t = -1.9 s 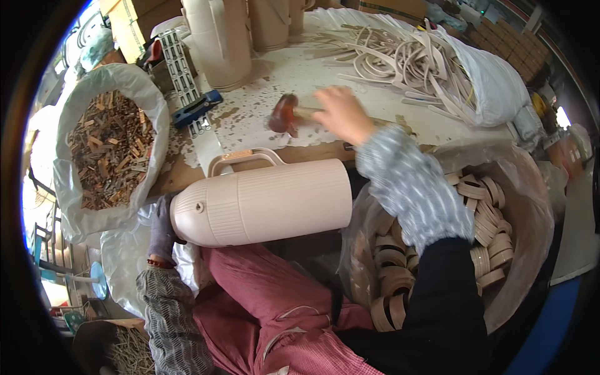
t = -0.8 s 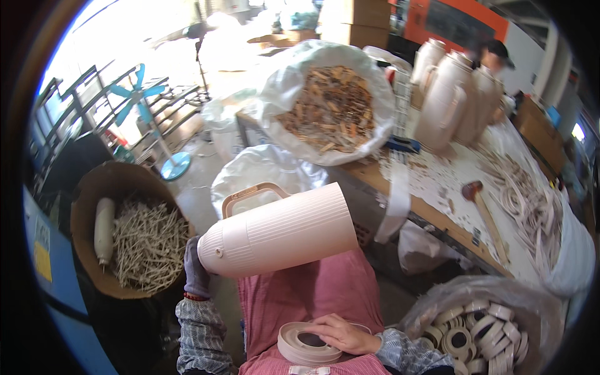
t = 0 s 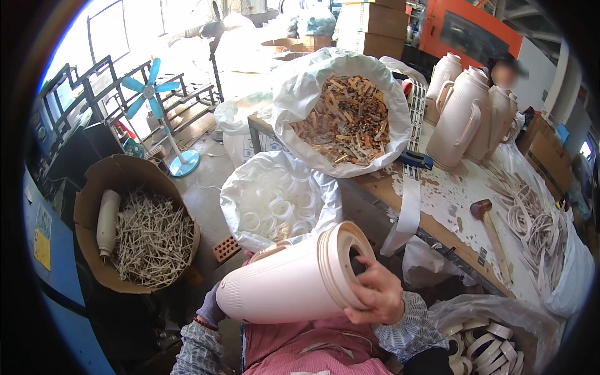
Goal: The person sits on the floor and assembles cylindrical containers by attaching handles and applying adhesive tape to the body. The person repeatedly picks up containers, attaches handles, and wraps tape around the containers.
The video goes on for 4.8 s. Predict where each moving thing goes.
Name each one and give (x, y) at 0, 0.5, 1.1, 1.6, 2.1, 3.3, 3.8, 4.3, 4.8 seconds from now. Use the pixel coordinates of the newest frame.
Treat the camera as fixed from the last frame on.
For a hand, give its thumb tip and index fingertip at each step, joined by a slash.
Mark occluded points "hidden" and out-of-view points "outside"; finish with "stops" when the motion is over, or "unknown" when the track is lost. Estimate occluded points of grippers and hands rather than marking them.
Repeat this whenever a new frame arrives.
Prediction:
pink ribbed thermos shell: (281, 284) (293, 316) (339, 283) (360, 316) (345, 313) (314, 326) (323, 330) (322, 332) (299, 310)
pink U-shaped carry handle: hidden hidden hidden (517, 227) (525, 238) (328, 243) (320, 250) (315, 256) (218, 242)
left hand: (230, 291)/(232, 281) (254, 366)/(277, 369) (315, 302)/(318, 296) (334, 367)/(350, 352) (325, 354)/(340, 349) (293, 301)/(292, 303) (301, 309)/(302, 308) (291, 312)/(298, 311) (249, 283)/(256, 269)
right hand: (343, 308)/(344, 288) (302, 291)/(302, 291) (507, 237)/(507, 234) (509, 255)/(523, 254) (527, 254)/(529, 258) (356, 294)/(341, 285) (355, 300)/(344, 288) (343, 304)/(337, 300) (314, 269)/(310, 239)

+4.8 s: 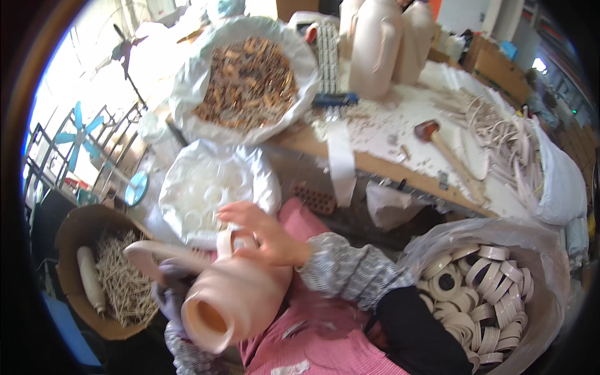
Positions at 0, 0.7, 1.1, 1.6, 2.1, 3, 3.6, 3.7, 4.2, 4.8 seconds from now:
pink ribbed thermos shell: (239, 295) (398, 61) stops
pink ribbed thermos shell: hidden hidden hidden hidden hidden outside (257, 265) (263, 267) (265, 267) (246, 257)
pink U-shaped carry handle: (145, 253) (381, 42) (414, 57) stops
white strip of labels: (338, 141) (338, 141) (338, 141) (337, 161) (337, 174) (334, 159) stops
small dark label sticker: hidden hidden hidden hidden hidden hidden hidden hidden (280, 208) (244, 249)
left hand: (179, 283)/(183, 267) (231, 266)/(237, 254) (303, 226)/(301, 210) (342, 243)/(336, 244) (246, 263)/(246, 254) outside (262, 344)/(266, 334) (274, 344)/(280, 339) (246, 199)/(241, 194) (200, 200)/(203, 197)
right hand: (235, 248)/(222, 219) (418, 62)/(433, 49) (355, 104)/(356, 90) (342, 113)/(345, 102) (340, 146)/(337, 139) outside/(127, 370) outside outside (289, 248)/(290, 213) (254, 243)/(252, 238)

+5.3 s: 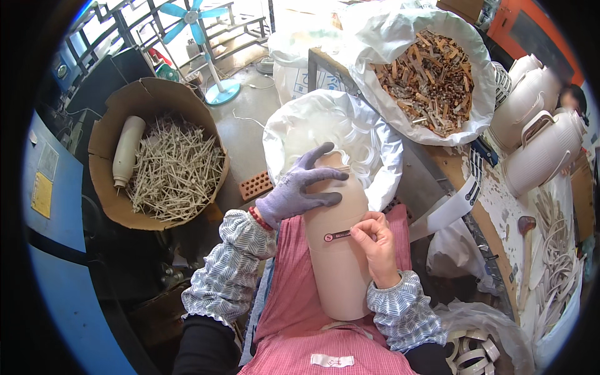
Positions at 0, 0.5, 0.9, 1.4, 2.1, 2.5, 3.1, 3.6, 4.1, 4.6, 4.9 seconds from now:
pink ribbed thermos shell: (337, 242) (337, 247) (336, 251) (260, 270) (227, 269) (161, 233) (371, 190) (370, 192) (368, 205) (398, 199) (353, 237)
small dark label sticker: (337, 235) (338, 231) (323, 254) hidden hidden hidden hidden hidden hidden hidden hidden
translucent gasket ring: hidden hidden hidden hidden hidden (402, 170) (467, 202) (421, 215) hidden hidden hidden
left hand: (333, 206)/(343, 178) (328, 231)/(341, 182) (307, 169)/(301, 160) (230, 277)/(162, 209) (154, 252)/(154, 268) (119, 200)/(80, 189) (424, 234)/(456, 197) (419, 240)/(449, 180) (415, 256)/(456, 210) (415, 195)/(421, 158) (265, 172)/(255, 169)
right hand: (349, 232)/(351, 233) (341, 231)/(351, 229) (363, 213)/(366, 209) (318, 294)/(330, 276) (385, 168)/(378, 159) (400, 185)/(400, 182) (468, 213)/(468, 185) (419, 225)/(418, 219) (408, 241)/(410, 234) (484, 207)/(478, 191) (409, 234)/(420, 199)

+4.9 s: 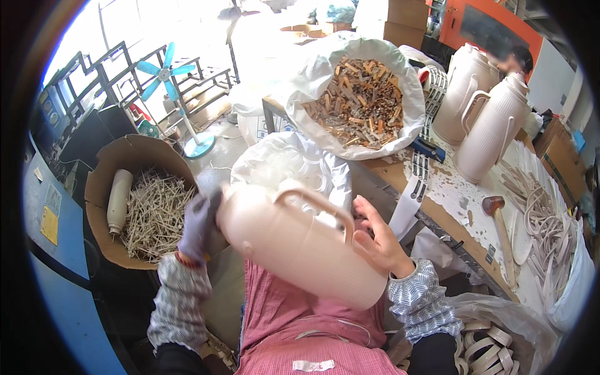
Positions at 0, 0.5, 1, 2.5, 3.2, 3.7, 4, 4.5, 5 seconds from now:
pink ribbed thermos shell: (300, 246) (296, 294) (255, 246) (314, 309) (306, 290) (283, 281) (284, 283) (315, 288) (427, 245)
red-headed wooden mallet: (502, 234) (502, 234) (502, 234) (502, 234) (502, 234) (502, 234) (502, 234) (502, 234) (495, 213)
small dark label sticker: hidden hidden (251, 302) hidden hidden hidden hidden hidden (392, 254)
copper handle trim: hidden hidden hidden hidden hidden (293, 293) (281, 306) (379, 254) (442, 208)
left hand: (226, 203)/(220, 202) (269, 280)/(267, 258) (240, 255)/(246, 249) (301, 273)/(299, 274) (282, 262)/(285, 241) (280, 310)/(277, 289) (278, 319)/(268, 296) (293, 307)/(296, 283) (384, 187)/(384, 186)
right hand: (351, 236)/(356, 205) (306, 232)/(298, 223) (373, 120)/(372, 119) (312, 262)/(315, 258) (336, 166)/(335, 159) (300, 296)/(299, 289) (289, 312)/(291, 308) (311, 303)/(312, 282) (491, 210)/(501, 208)

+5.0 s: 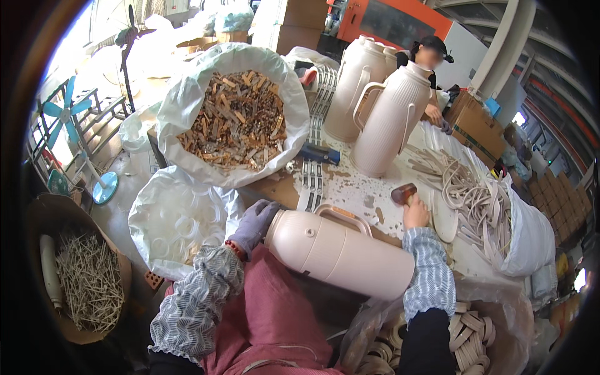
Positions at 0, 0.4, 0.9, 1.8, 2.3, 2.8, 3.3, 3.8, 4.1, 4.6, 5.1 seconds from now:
pink ribbed thermos shell: (339, 255) (335, 256) (329, 254) (218, 269) (171, 294) (190, 304) (190, 303) (196, 323) (222, 318) (266, 356) (246, 351)
red-headed wooden mallet: (409, 201) (361, 202) (425, 235) (435, 250) (435, 250) (435, 250) (435, 250) (435, 250) (443, 236) (441, 242) (438, 249)
pink thermos base ring: hidden hidden hidden (324, 349) (259, 313) (234, 278) (259, 259) (278, 343) hidden hidden hidden
pink U-shaped carry handle: (446, 232) (446, 232) (446, 232) (446, 232) (446, 232) (446, 232) (446, 232) (446, 232) (446, 232) (414, 244) (280, 251)
small dark label sticker: (304, 273) (298, 273) (286, 268) hidden hidden hidden hidden hidden hidden hidden hidden
copper handle trim: (345, 214) (342, 212) (338, 210) (188, 232) (127, 273) hidden hidden hidden hidden hidden hidden
left hand: (277, 207)/(277, 205) (270, 205)/(271, 202) (259, 207)/(268, 196) (145, 274)/(157, 278) (115, 325)/(127, 323) (155, 328)/(155, 319) (114, 336)/(111, 321) (108, 300)/(96, 272) (165, 316)/(159, 298) (252, 360)/(256, 332) (231, 319)/(230, 313)
right hand: (403, 198)/(414, 194) (351, 212)/(361, 203) (432, 256)/(436, 253) (342, 336)/(332, 326) (273, 296)/(257, 285) (240, 309)/(235, 284) (261, 249)/(249, 244) (250, 296)/(248, 294) (417, 235)/(422, 224) (429, 219)/(426, 211) (284, 304)/(276, 290)

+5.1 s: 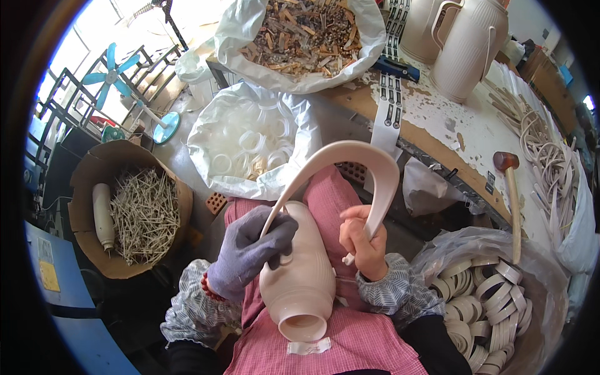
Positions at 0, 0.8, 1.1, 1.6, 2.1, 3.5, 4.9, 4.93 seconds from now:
pink ribbed thermos shell: (297, 272) (294, 273) (297, 271) (248, 244) (478, 50) hidden hidden hidden
pink U-shaped carry handle: (356, 152) (278, 185) (281, 177) (77, 267) (460, 32) hidden hidden hidden
long wooden stick: hidden hidden hidden hidden hidden (213, 334) outside outside
left hand: (286, 230)/(288, 225) (274, 257)/(271, 260) (267, 261)/(270, 250) (152, 208)/(158, 183) (263, 236)/(270, 226) outside outside outside
right hand: (352, 219)/(344, 203) (322, 232)/(315, 228) (331, 225)/(317, 227) (298, 183)/(287, 156) (496, 74)/(516, 68) (324, 89)/(320, 83) (243, 143)/(242, 141) (244, 142)/(244, 140)

